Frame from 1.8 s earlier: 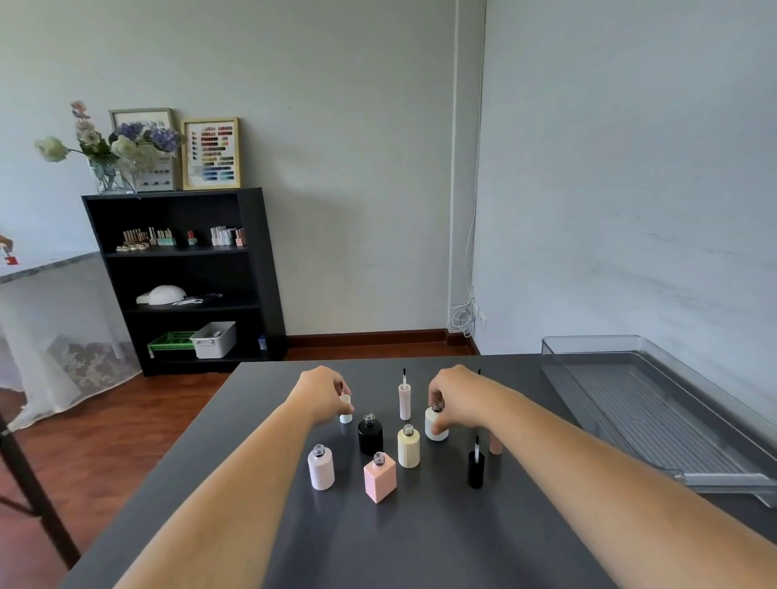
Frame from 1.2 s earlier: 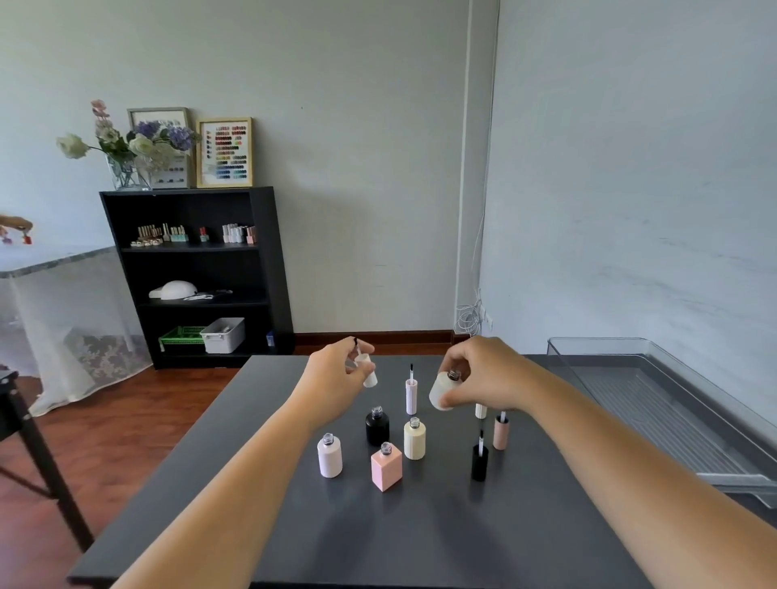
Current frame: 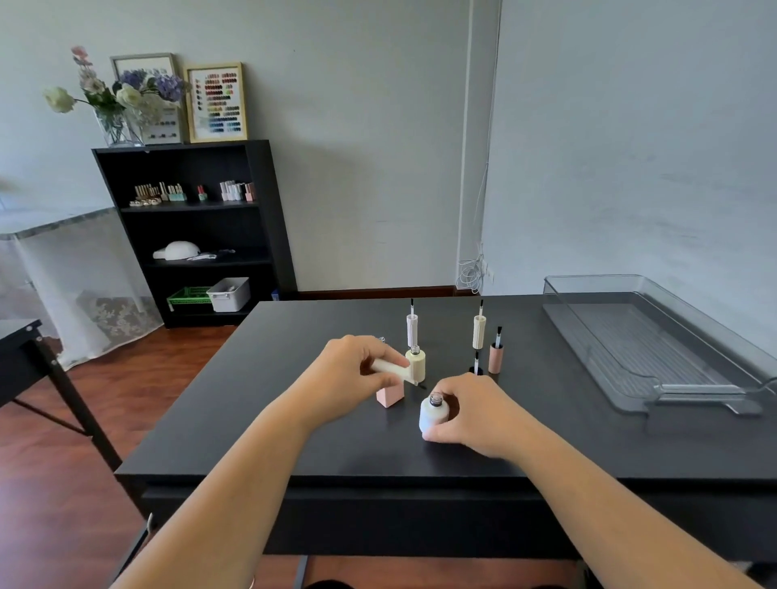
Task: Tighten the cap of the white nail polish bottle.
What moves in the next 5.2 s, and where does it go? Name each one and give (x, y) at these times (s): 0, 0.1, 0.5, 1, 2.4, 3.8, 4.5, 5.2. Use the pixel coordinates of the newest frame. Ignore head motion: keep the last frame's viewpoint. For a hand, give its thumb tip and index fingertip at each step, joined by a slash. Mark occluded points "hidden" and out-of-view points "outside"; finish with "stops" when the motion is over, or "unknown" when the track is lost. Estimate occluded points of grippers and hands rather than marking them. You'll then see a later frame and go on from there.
white nail polish bottle: (433, 417) (435, 405) (435, 393) (435, 393) (434, 384) (434, 387) (439, 379) (442, 378)
white brush cap: (390, 369) (391, 357) (393, 347) (402, 349) (415, 353) (418, 354) (426, 349) (425, 351)
left hand: (395, 378)/(411, 367) (392, 366)/(406, 355) (394, 358)/(405, 346) (402, 360)/(414, 349) (436, 363)/(411, 364) (436, 359)/(414, 359) (422, 363)/(447, 330) (424, 358)/(446, 339)
right hand: (423, 432)/(433, 421) (425, 422)/(429, 411) (416, 409)/(441, 405) (416, 409)/(442, 406) (412, 396)/(436, 396) (415, 402)/(442, 400) (419, 392)/(441, 395) (422, 391)/(447, 392)

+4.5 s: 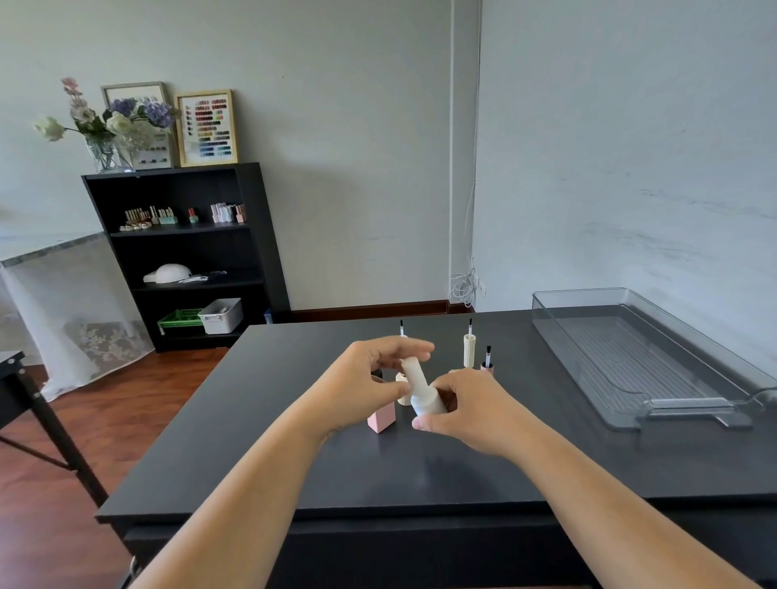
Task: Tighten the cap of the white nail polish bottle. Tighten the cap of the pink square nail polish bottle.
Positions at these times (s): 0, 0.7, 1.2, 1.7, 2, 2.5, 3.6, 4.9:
white nail polish bottle: (427, 404) (431, 403) (431, 398) (431, 397) (435, 393) (434, 394) (496, 381) (528, 398)
white brush cap: (414, 374) (412, 376) (412, 369) (410, 370) (413, 365) (417, 367) (498, 352) (525, 372)
pink square nail polish bottle: (381, 418) (381, 418) (381, 418) (381, 418) (381, 418) (381, 418) (381, 418) (408, 404)
left hand: (410, 388)/(434, 354) (412, 383)/(433, 362) (422, 377)/(423, 346) (427, 366)/(410, 365) (433, 364)/(418, 351) (434, 363)/(411, 364) (407, 387)/(391, 356) (409, 414)/(409, 402)
right hand: (409, 418)/(431, 420) (412, 416)/(436, 417) (414, 412)/(435, 414) (414, 412)/(437, 413) (416, 408)/(433, 410) (416, 408)/(438, 411) (478, 389)/(491, 392) (478, 357)/(478, 332)

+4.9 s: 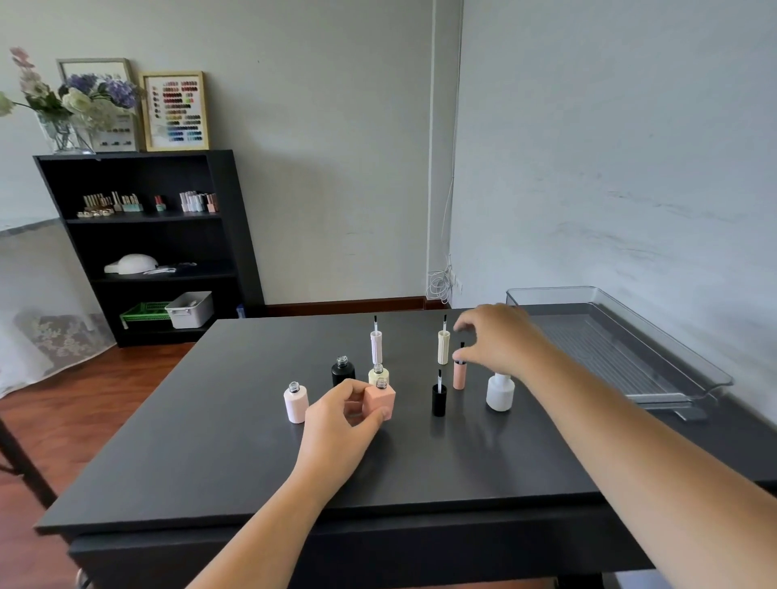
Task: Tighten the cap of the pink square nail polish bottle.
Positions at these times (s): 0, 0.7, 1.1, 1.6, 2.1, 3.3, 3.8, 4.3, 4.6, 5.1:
salmon pink brush cap: (459, 375) (438, 366) (400, 337) (413, 368) (402, 381) (371, 410) (373, 410) (373, 414) (379, 414) (383, 416)
left hand: (382, 411)/(382, 399) (381, 410)/(376, 398) (385, 413)/(382, 396) (388, 417)/(388, 396) (389, 417)/(392, 395) (390, 419)/(387, 394) (393, 419)/(387, 395) (390, 421)/(387, 395) stops
right hand: (452, 353)/(453, 328) (464, 367)/(454, 364) (431, 340)/(449, 333) (426, 349)/(413, 350) (422, 358)/(423, 365) (413, 371)/(419, 400) (419, 389)/(414, 384) (422, 392)/(423, 395) (425, 398)/(424, 393) (421, 384)/(425, 398)

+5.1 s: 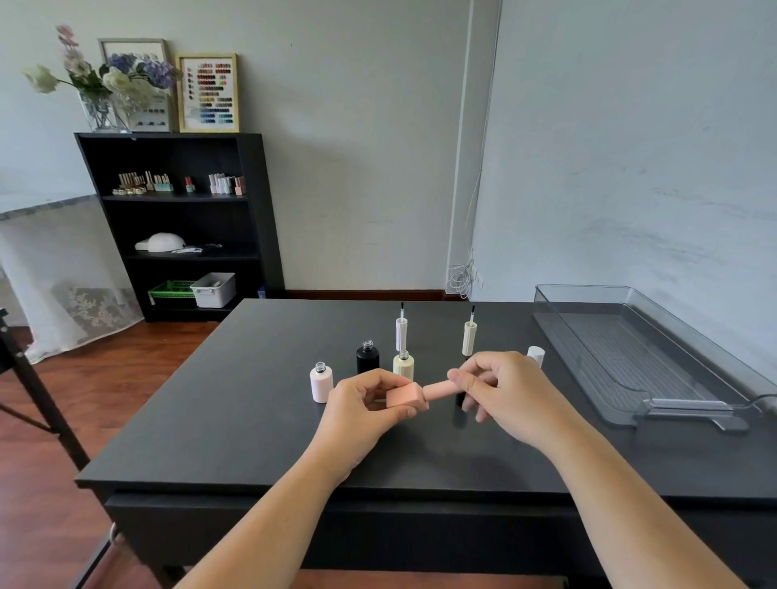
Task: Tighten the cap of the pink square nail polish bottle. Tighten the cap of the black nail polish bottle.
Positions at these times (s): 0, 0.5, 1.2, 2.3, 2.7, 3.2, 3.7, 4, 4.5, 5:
pink square nail polish bottle: (406, 397) (403, 395) (404, 396) (413, 388) (487, 331) (491, 363) stops
salmon pink brush cap: (441, 389) (440, 387) (439, 387) (446, 371) (499, 306) (492, 340) stops
black nail polish bottle: (368, 358) (368, 358) (368, 358) (368, 358) (368, 358) (374, 357) (383, 329) (405, 370) (418, 402) (411, 387)
black brush cap: (461, 400) (461, 400) (461, 400) (461, 400) (461, 400) (461, 400) (461, 400) (461, 400) (464, 386) (465, 377)
left hand: (414, 412)/(415, 384) (413, 409)/(413, 383) (413, 410)/(415, 383) (423, 400)/(419, 373) (387, 356)/(377, 313) (376, 369)/(373, 347) (387, 346)/(387, 324) (411, 384)/(401, 359) (416, 404)/(417, 382) (417, 392)/(415, 370)
right hand: (449, 371)/(452, 386) (444, 397)/(441, 381) (444, 397)/(439, 383) (450, 369)/(439, 371) (505, 304)/(494, 307) (491, 334)/(491, 338) (484, 321)/(491, 320) (466, 379)/(468, 360) (453, 385)/(463, 375) (457, 380)/(442, 353)

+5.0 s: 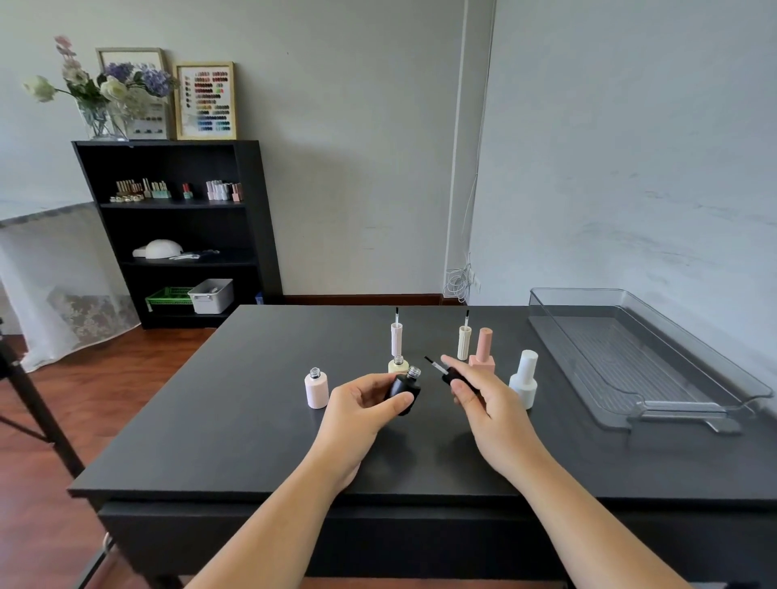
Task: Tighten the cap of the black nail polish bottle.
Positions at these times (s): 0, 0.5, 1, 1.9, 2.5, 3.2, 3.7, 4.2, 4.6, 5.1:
black brush cap: (459, 381) (464, 382) (466, 382) (444, 390) (436, 388) (431, 383) (431, 380) (430, 378) (429, 382) (426, 383)
right hand: (451, 384)/(436, 358) (463, 373)/(459, 374) (462, 377)/(460, 374) (449, 397)/(437, 383) (443, 379)/(443, 389) (441, 375)/(441, 382) (438, 367)/(436, 378) (435, 381)/(428, 373) (436, 380)/(429, 379) (432, 374)/(430, 384)

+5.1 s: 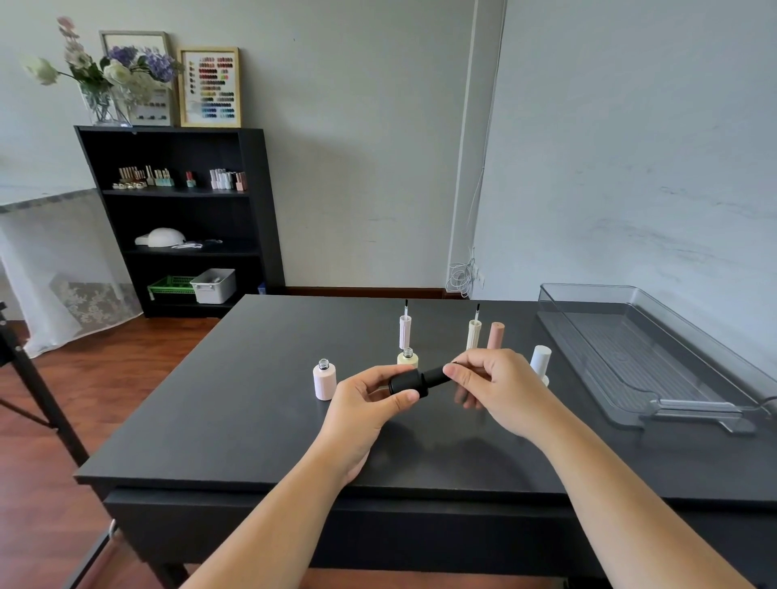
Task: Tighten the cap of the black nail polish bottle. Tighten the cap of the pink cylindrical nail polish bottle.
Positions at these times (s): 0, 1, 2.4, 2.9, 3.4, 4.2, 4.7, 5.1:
black nail polish bottle: (408, 385) (448, 380) (463, 390) (463, 390) (463, 390) (463, 390) (463, 390) hidden
black brush cap: (437, 376) (469, 355) (468, 359) (468, 359) (468, 359) hidden hidden hidden
pale pink cylindrical nail polish bottle: (324, 381) (324, 381) (344, 356) (342, 359) (344, 356) (386, 389) stops
pale pink brush cap: (406, 332) (406, 332) (406, 332) (403, 330) (411, 308) (463, 372) (454, 373) (432, 378)
left hand: (417, 397)/(416, 366) (385, 366)/(367, 325) (356, 369)/(345, 357) (355, 374)/(343, 360) (356, 367)/(345, 354) (395, 401)/(393, 380) (397, 406)/(395, 385) (400, 407)/(398, 383)
right hand: (444, 368)/(441, 378) (463, 347)/(462, 353) (408, 316)/(422, 303) (395, 326)/(406, 324) (414, 309)/(416, 307) (439, 370)/(448, 374) (433, 374)/(442, 373) (435, 379)/(423, 374)

